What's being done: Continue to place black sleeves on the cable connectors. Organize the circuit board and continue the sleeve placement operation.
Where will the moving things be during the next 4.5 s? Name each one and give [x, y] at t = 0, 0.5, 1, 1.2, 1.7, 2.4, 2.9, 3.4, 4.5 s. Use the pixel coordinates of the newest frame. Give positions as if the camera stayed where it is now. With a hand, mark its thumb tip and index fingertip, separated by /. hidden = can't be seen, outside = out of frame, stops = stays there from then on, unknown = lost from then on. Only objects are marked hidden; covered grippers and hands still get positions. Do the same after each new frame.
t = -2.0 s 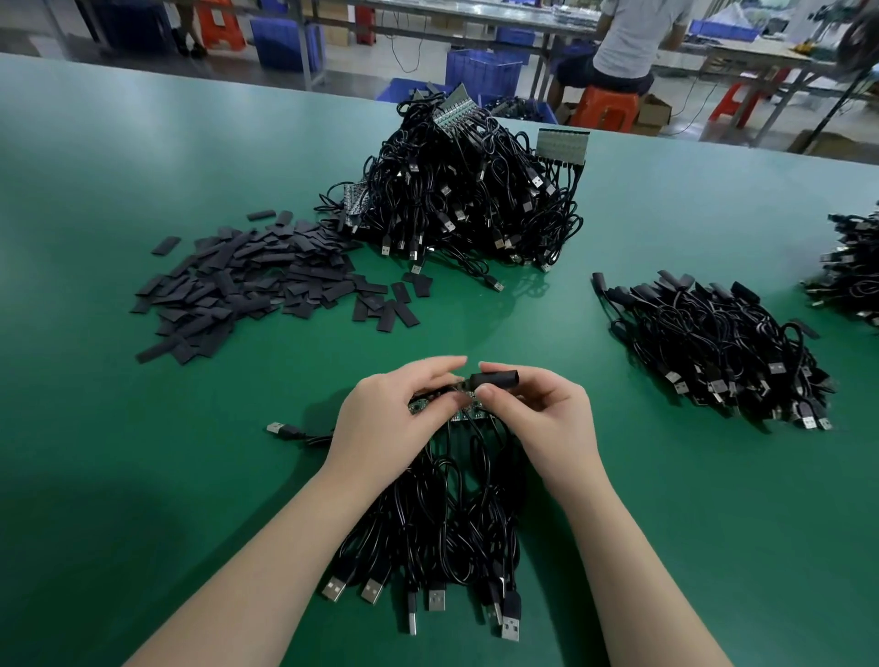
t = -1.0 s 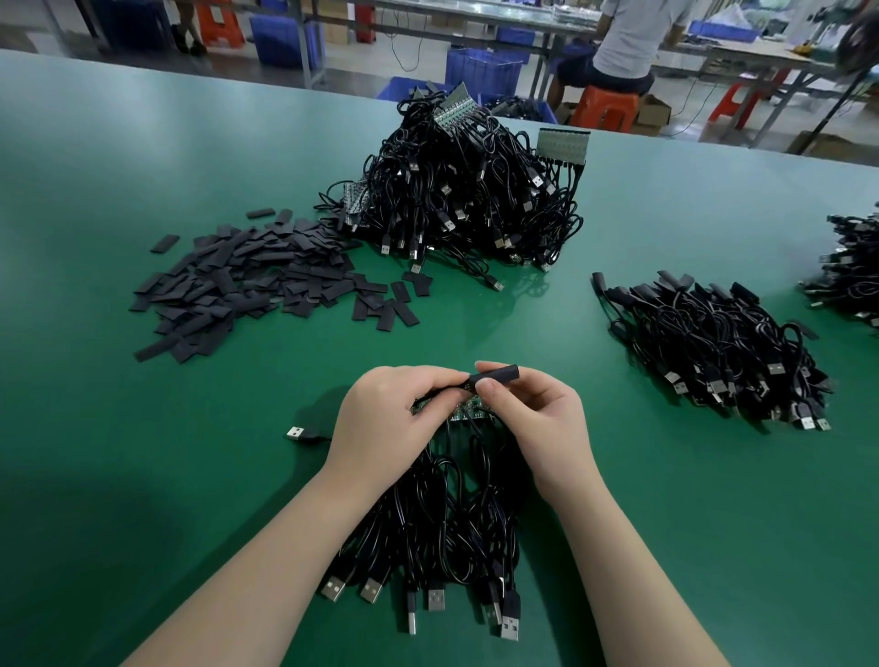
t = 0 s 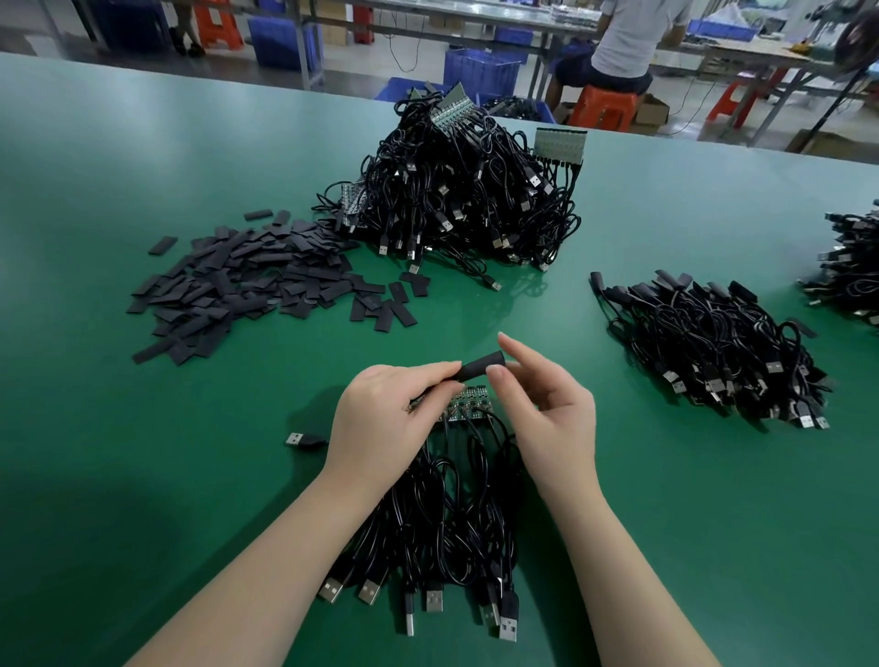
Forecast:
coiled black USB cable: [387, 415] [386, 415] [420, 406] [425, 398] [471, 372] [629, 349] stops
flat black sleeve: [479, 366] [476, 365] [523, 358] [519, 370] [569, 343] [601, 304] stops
coiled black USB cable: hidden hidden hidden hidden hidden [499, 480] [494, 477] [490, 467] [519, 427]
left hand: [455, 385]/[459, 363] [456, 386]/[459, 359] [460, 392]/[465, 370] [455, 387]/[465, 372] [459, 380]/[449, 337] [437, 380]/[452, 359] [433, 389]/[446, 369] [449, 372]/[453, 360] [477, 376]/[484, 355]
right hand: [490, 368]/[500, 334] [484, 372]/[495, 329] [503, 358]/[496, 370] [456, 389]/[455, 379] [497, 352]/[491, 351] [621, 359]/[614, 343] [472, 385]/[481, 379] [453, 373]/[457, 388] [541, 305]/[537, 312]

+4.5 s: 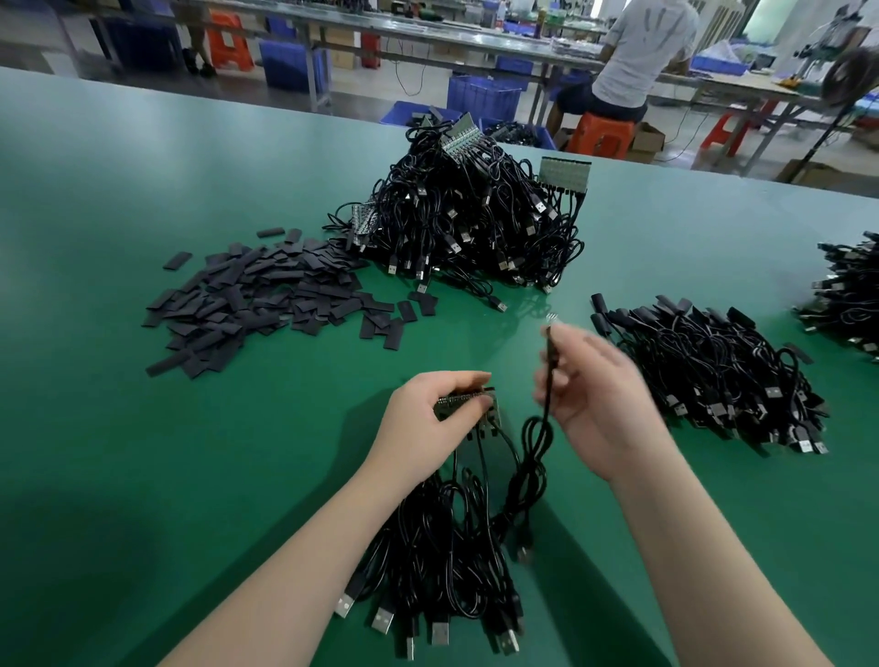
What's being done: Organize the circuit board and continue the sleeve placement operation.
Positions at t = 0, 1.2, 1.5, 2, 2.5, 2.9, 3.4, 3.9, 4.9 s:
coiled black USB cable: [533, 447] [343, 468] [348, 468] [350, 468] [337, 456] [342, 457] stops
flat black sleeve: hidden [390, 331] [405, 342] [438, 350] [496, 360] [487, 384] [482, 385] [485, 387] [488, 393]
left hand: [487, 396]/[494, 375] [462, 417]/[467, 393] [476, 437]/[463, 433] [476, 444]/[490, 425] [446, 392]/[455, 367] [461, 402]/[464, 377] [460, 405]/[468, 381] [464, 406]/[470, 381] [460, 410]/[471, 388]
right hand: [552, 329]/[548, 336] [396, 333]/[372, 317] [410, 342]/[395, 333] [454, 354]/[442, 327] [492, 363]/[495, 345] [477, 392]/[487, 383] [467, 400]/[470, 374] [471, 399]/[480, 367] [472, 399]/[477, 382]

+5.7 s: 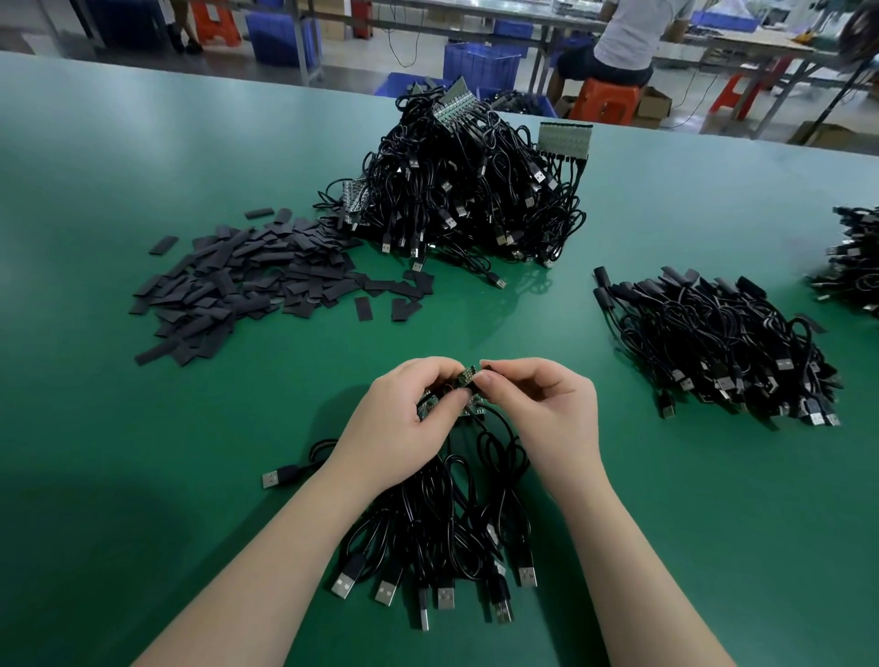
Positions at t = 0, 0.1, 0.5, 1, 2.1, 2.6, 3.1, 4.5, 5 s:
coiled black USB cable: [338, 443] [337, 442] [337, 442] [337, 440] [344, 436] [366, 426] stops
flat black sleeve: [486, 374] [484, 372] [485, 371] [499, 365] [494, 367] [497, 362] [491, 366] [472, 354] [474, 358]
left hand: [465, 391]/[471, 382] [460, 388]/[466, 382] [461, 385]/[466, 372] [463, 385]/[468, 365] [472, 396]/[471, 353] [465, 388]/[467, 355] [458, 385]/[469, 372] [453, 374]/[458, 352] [457, 382]/[460, 357]
right hand: [471, 378]/[479, 369] [467, 380]/[474, 359] [465, 381]/[473, 379] [481, 370]/[491, 362] [479, 379]/[486, 368] [479, 367]/[487, 362] [465, 380]/[463, 375] [470, 371]/[493, 322] [479, 364]/[490, 322]

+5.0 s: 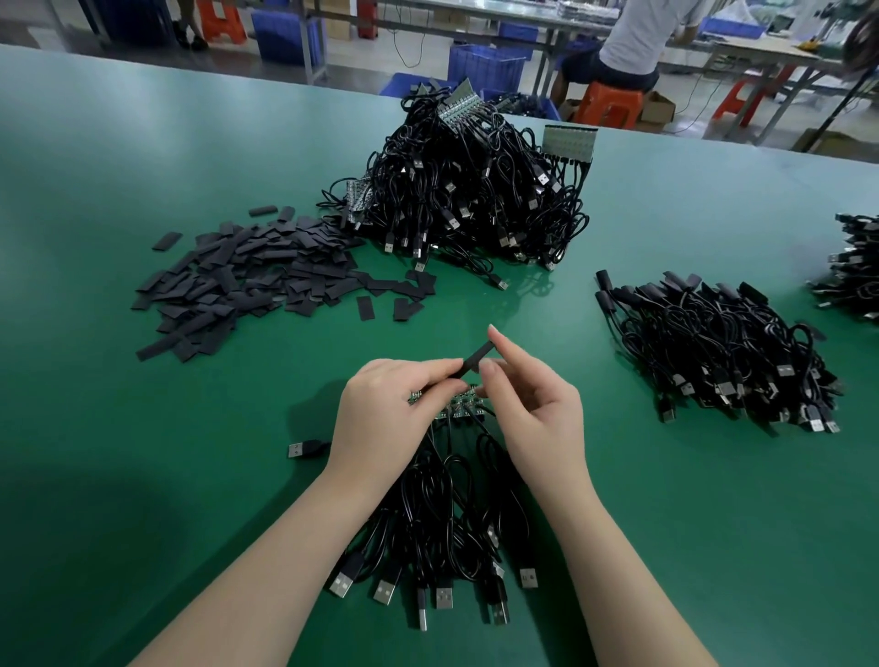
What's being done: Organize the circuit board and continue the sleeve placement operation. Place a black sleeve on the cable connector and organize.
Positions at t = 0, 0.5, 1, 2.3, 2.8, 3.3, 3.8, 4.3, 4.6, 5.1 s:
coiled black USB cable: [372, 421] [371, 421] [386, 416] [440, 370] [560, 332] [764, 329] hidden hidden hidden hidden
flat black sleeve: [475, 359] [479, 362] [485, 360] [399, 334] [494, 188] hidden hidden hidden hidden hidden
coiled black USB cable: hidden hidden hidden hidden [504, 482] [504, 482] [500, 487] [505, 484] [512, 497] [516, 508]
left hand: [458, 383]/[462, 358] [458, 383]/[465, 364] [462, 385]/[465, 363] [428, 373]/[430, 360] [411, 340]/[422, 321] [448, 388]/[450, 362] [450, 390]/[447, 361] [456, 385]/[449, 370] [457, 387]/[458, 383] [461, 387]/[463, 386]
right hand: [480, 366]/[492, 324] [469, 373]/[467, 360] [495, 361]/[487, 364] [428, 403]/[444, 341] [545, 303]/[561, 276] [746, 326]/[744, 300] [459, 384]/[463, 377] [458, 384]/[458, 383] [461, 388]/[462, 393] [472, 392]/[477, 397]

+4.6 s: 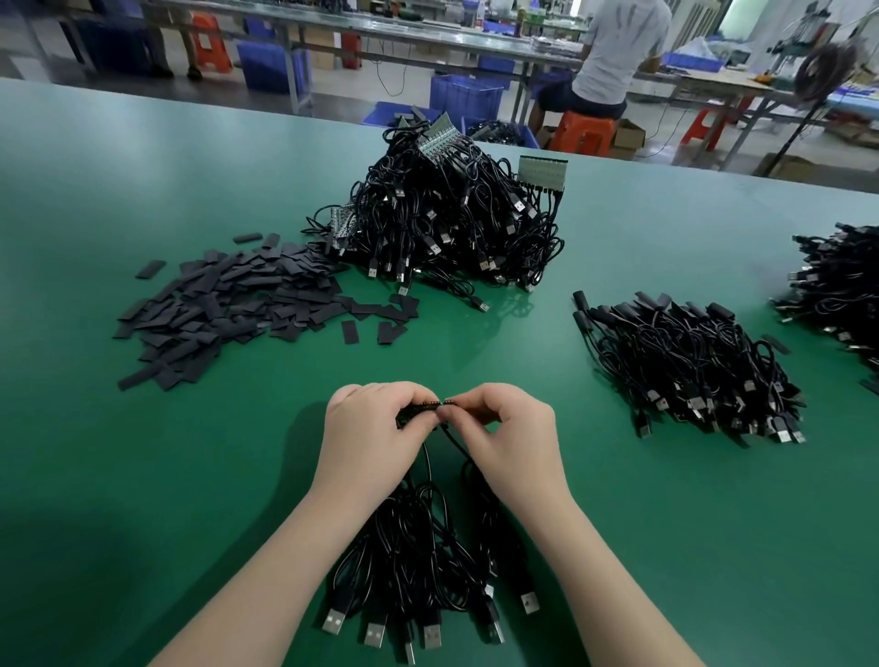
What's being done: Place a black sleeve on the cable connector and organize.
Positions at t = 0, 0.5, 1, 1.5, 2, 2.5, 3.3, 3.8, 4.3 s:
coiled black USB cable: [494, 516] [498, 527] [527, 412] [404, 411] [367, 421] [356, 419] [351, 416] [347, 415] [356, 411]
flat black sleeve: hidden [385, 332] [385, 332] [385, 332] [385, 332] [385, 332] [386, 330] [404, 317] [477, 392]
left hand: [440, 408]/[440, 404] [444, 408]/[446, 407] [446, 395]/[441, 363] [421, 376]/[408, 344] [435, 405]/[444, 393] [442, 417]/[447, 400] [436, 427]/[444, 414] [431, 421]/[441, 409] [437, 404]/[445, 386]
right hand: [444, 409]/[444, 414] [455, 413]/[459, 417] [556, 332]/[558, 327] [450, 362]/[457, 359] [470, 381]/[480, 394] [472, 412]/[484, 423] [379, 344]/[369, 330] [402, 326]/[401, 322] [471, 395]/[473, 370]

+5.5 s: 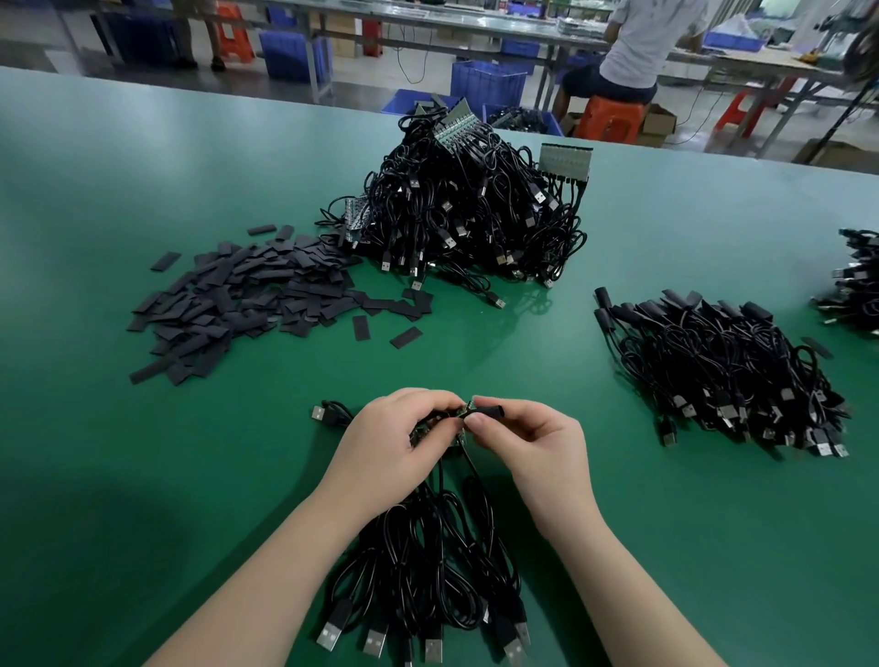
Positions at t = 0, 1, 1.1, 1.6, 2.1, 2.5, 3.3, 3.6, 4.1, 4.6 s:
coiled black USB cable: [371, 417] [368, 415] [367, 416] [370, 417] [368, 417] [368, 416] [368, 416] [377, 416] [390, 417] [384, 421]
flat black sleeve: [486, 413] [492, 406] [494, 407] [496, 406] [496, 402] [491, 402] [483, 407] [485, 404] [488, 394] [469, 390]
left hand: [456, 419]/[466, 404] [460, 422]/[465, 402] [462, 425]/[467, 404] [463, 426]/[472, 408] [458, 423]/[471, 405] [456, 424]/[469, 405] [467, 423]/[475, 381] [470, 422]/[470, 390] [452, 411]/[454, 401] [447, 410]/[455, 394]
right hand: [463, 419]/[470, 399] [480, 411]/[485, 400] [480, 412]/[487, 399] [480, 411]/[489, 396] [478, 411]/[489, 389] [476, 412]/[483, 391] [472, 417]/[475, 396] [472, 409]/[478, 387] [475, 395]/[479, 380] [457, 390]/[463, 378]

